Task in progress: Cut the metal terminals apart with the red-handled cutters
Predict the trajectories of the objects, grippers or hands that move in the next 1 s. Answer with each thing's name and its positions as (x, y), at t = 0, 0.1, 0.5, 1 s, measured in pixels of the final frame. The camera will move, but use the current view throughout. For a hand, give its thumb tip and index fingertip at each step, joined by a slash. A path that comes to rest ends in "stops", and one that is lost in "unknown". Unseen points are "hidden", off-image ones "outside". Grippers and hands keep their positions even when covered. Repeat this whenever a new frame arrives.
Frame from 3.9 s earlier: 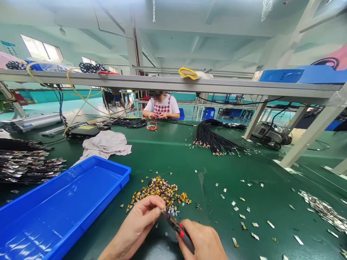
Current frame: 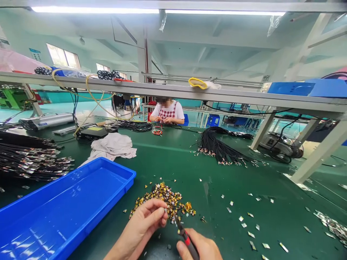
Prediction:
small silver metal terminal piece: (165, 210) (166, 210) (167, 212) (167, 218)
left hand: (165, 210)/(167, 207) (165, 209)/(167, 206) (167, 212)/(168, 207) (169, 216)/(169, 217)

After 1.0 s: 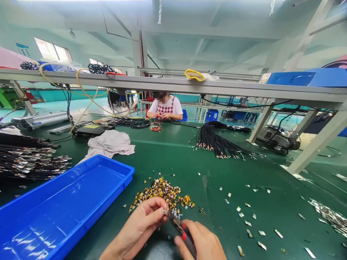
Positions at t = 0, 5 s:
left hand: (167, 210)/(167, 211) (164, 207)/(165, 203)
right hand: (176, 237)/(179, 229) (167, 237)/(168, 254)

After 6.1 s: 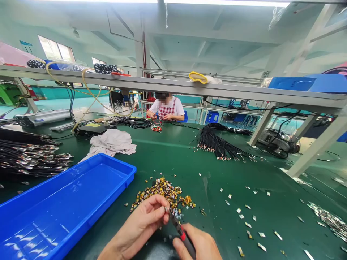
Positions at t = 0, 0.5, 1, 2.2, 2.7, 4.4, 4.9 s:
small silver metal terminal piece: (166, 209) (165, 213) (164, 216) (164, 215) (165, 216) (165, 214) (165, 212)
left hand: (167, 209)/(167, 208) (167, 213)/(164, 213) (166, 214)/(163, 216) (167, 213)/(163, 216) (167, 213)/(164, 216) (165, 217)/(164, 211) (165, 214)/(166, 209)

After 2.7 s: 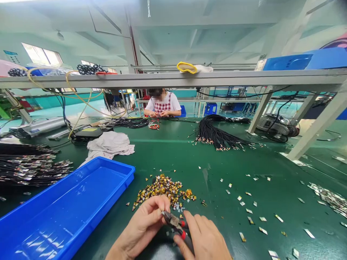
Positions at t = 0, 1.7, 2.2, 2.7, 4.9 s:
red-and-black-handled cutters: (181, 229) hidden hidden hidden (171, 194)
left hand: (164, 210)/(162, 213) (162, 213)/(161, 208) (162, 211)/(163, 206) (158, 212)/(159, 205) (223, 184)/(223, 186)

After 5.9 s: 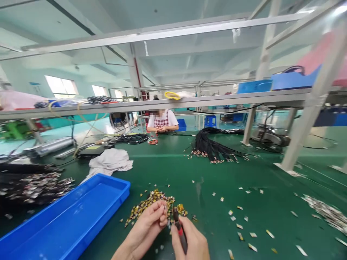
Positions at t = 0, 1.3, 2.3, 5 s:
red-and-black-handled cutters: (179, 228) (169, 244) (170, 244) hidden
small silver metal terminal piece: (164, 207) (149, 223) (150, 223) (152, 221)
left hand: (167, 207)/(167, 207) (151, 220)/(151, 226) (152, 218)/(151, 226) (153, 218)/(152, 222)
right hand: (174, 226)/(170, 224) (167, 249)/(171, 231) (164, 253)/(168, 228) unknown

